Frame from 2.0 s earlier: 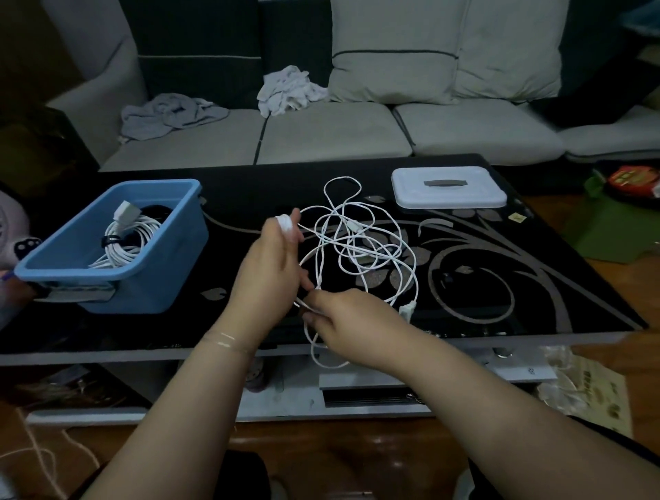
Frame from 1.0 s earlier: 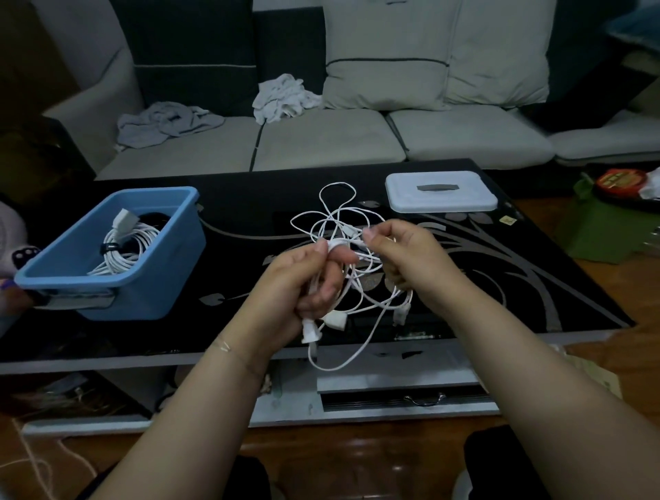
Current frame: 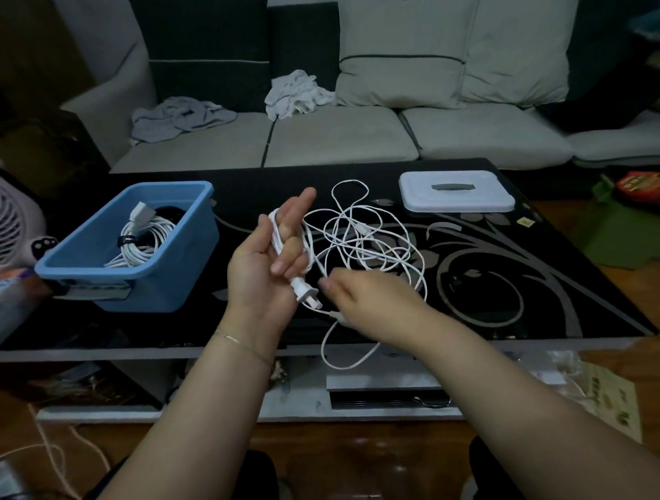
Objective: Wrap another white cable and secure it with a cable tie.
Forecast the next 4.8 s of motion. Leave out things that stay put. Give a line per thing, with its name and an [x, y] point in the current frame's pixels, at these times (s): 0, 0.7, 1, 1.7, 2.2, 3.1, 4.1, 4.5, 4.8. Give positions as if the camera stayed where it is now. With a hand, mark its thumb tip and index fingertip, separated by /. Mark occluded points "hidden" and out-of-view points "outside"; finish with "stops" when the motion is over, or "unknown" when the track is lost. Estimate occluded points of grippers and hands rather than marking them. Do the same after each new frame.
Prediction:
white extension cable: [311, 253] [336, 252] [346, 271] [323, 257] [299, 268] [344, 269] [321, 262] [287, 265] [301, 236]
left hand: [272, 215]/[302, 203] [339, 248]/[334, 261] [371, 276]/[339, 296] [287, 217]/[323, 218] [264, 227]/[286, 219] [377, 275]/[346, 292] [288, 219]/[325, 217] [263, 220]/[286, 210] [311, 240]/[313, 229]
right hand: [318, 279]/[337, 296] [325, 304]/[352, 311] [364, 272]/[376, 272] [360, 261]/[380, 283] [320, 307]/[312, 294] [346, 302]/[351, 299] [357, 253]/[367, 284] [330, 296]/[319, 281] [328, 303]/[324, 294]

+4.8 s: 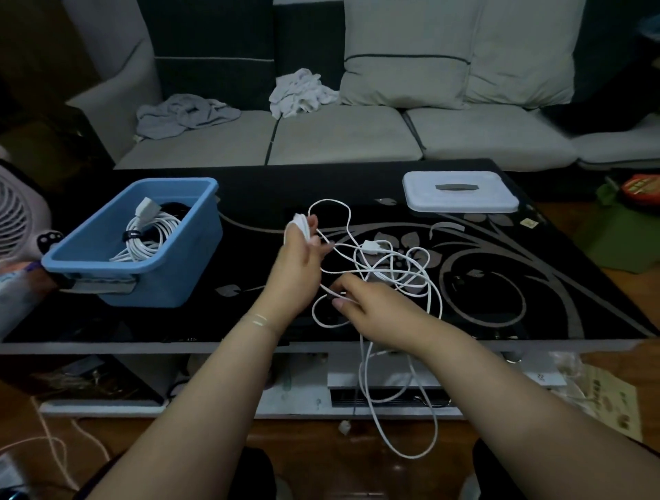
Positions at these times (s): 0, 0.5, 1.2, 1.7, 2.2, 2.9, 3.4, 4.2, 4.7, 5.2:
white extension cable: [305, 233] [347, 276] [350, 283] [303, 263] [301, 267] [315, 271] [283, 249] [300, 257] [313, 259] [291, 267]
left hand: [315, 237]/[317, 226] [362, 294]/[340, 297] [350, 261]/[346, 286] [264, 210]/[294, 219] [290, 226]/[298, 220] [328, 268]/[307, 284] [265, 214]/[269, 227] [288, 225]/[296, 242] [285, 210]/[294, 236] [273, 212]/[297, 221]
right hand: [331, 300]/[328, 291] [342, 277]/[345, 263] [350, 248]/[370, 274] [347, 281]/[355, 287] [331, 292]/[320, 277] [361, 291]/[357, 294] [353, 247]/[341, 252] [328, 221]/[322, 241] [344, 242]/[359, 273] [311, 297]/[328, 314]

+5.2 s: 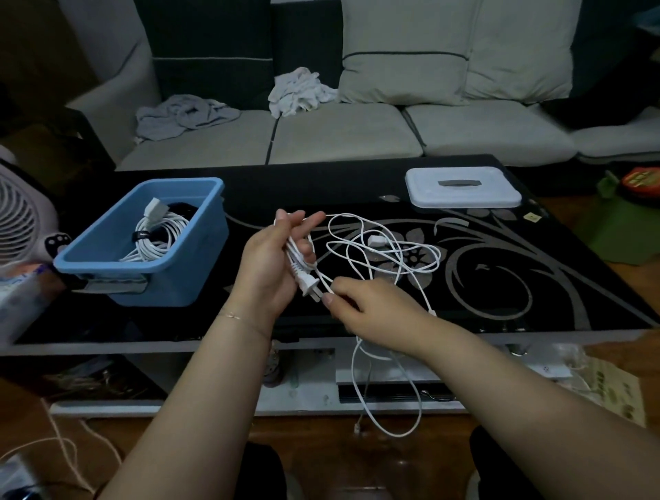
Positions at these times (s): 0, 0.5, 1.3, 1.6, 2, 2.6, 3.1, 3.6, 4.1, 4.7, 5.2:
white extension cable: [302, 264] [321, 234] [350, 261] [353, 279] [340, 268] [307, 253] [355, 260] [360, 282] [340, 276] [315, 262] [324, 242]
left hand: [283, 210]/[306, 218] [330, 229]/[327, 241] [376, 244]/[372, 280] [365, 241]/[389, 277] [347, 224]/[388, 233] [300, 214]/[331, 221] [388, 251]/[373, 289] [383, 303]/[392, 306] [353, 238]/[397, 253] [322, 231]/[315, 213] [350, 246]/[334, 216]
right hand: [323, 293]/[339, 309] [328, 299]/[338, 311] [361, 239]/[366, 255] [364, 237]/[373, 251] [359, 248]/[368, 279] [335, 295]/[320, 278] [359, 273]/[376, 268] [357, 285]/[387, 283] [363, 244]/[360, 268] [334, 285]/[352, 302] [334, 298]/[334, 303]

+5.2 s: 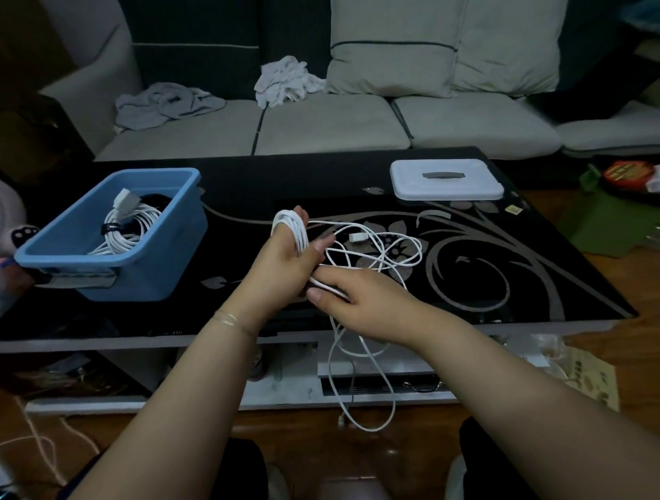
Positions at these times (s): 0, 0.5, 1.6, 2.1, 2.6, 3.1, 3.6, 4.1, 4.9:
white extension cable: [298, 234] [348, 264] [324, 257] [297, 253] [309, 228] [333, 262] [324, 263] [302, 248] [284, 225]
left hand: [324, 237]/[309, 207] [376, 268]/[365, 284] [351, 242]/[373, 228] [305, 224]/[308, 206] [330, 233]/[319, 216] [356, 275]/[337, 283] [317, 209]/[344, 268] [285, 203]/[327, 200] [307, 222]/[281, 193]
right hand: [307, 291]/[307, 297] [347, 229]/[355, 237] [344, 243]/[344, 260] [323, 283]/[348, 295] [322, 285]/[342, 295] [331, 263]/[360, 266] [342, 237]/[350, 261] [328, 264]/[333, 283] [324, 301]/[306, 283]

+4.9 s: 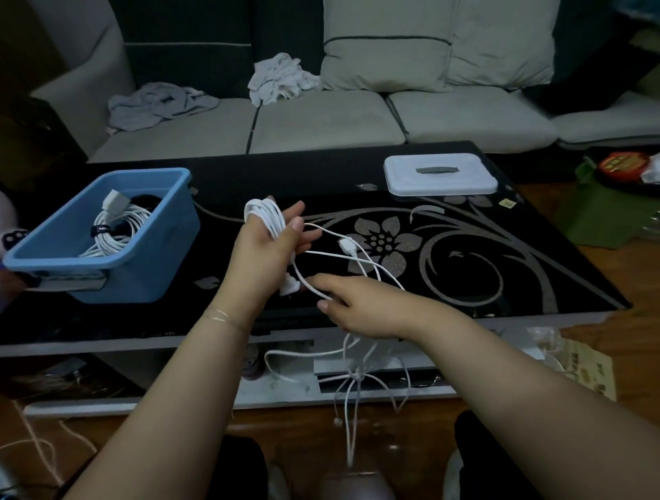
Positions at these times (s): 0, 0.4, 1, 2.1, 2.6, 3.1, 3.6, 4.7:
white extension cable: [273, 224] [321, 250] [315, 248] [286, 248] [301, 233] [322, 267] [317, 267] [239, 215]
left hand: [297, 220]/[270, 191] [354, 239]/[331, 276] [337, 241]/[343, 269] [291, 213]/[298, 205] [322, 246]/[317, 244] [357, 294]/[330, 293] [343, 273]/[356, 287] [260, 197]/[256, 185]
right hand: [316, 299]/[298, 281] [327, 282]/[335, 287] [336, 230]/[356, 251] [306, 283]/[302, 294] [307, 288]/[318, 285] [332, 284]/[331, 256] [327, 262]/[354, 275] [299, 304]/[298, 304]

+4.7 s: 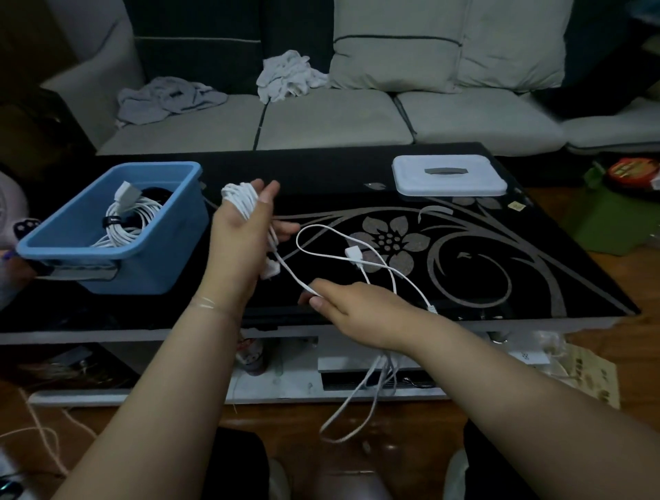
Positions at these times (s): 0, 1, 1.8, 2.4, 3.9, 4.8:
white extension cable: [251, 209] [331, 253] [274, 232] [301, 216] [284, 231] [316, 224]
left hand: [273, 192]/[268, 180] [348, 230]/[372, 258] [252, 190]/[288, 187] [333, 226]/[329, 228] [265, 192]/[298, 186] [342, 225]/[337, 234]
right hand: [309, 299]/[307, 300] [358, 220]/[371, 243] [322, 280]/[312, 281] [320, 281]/[331, 290] [331, 265]/[325, 279] [325, 279]/[331, 289]

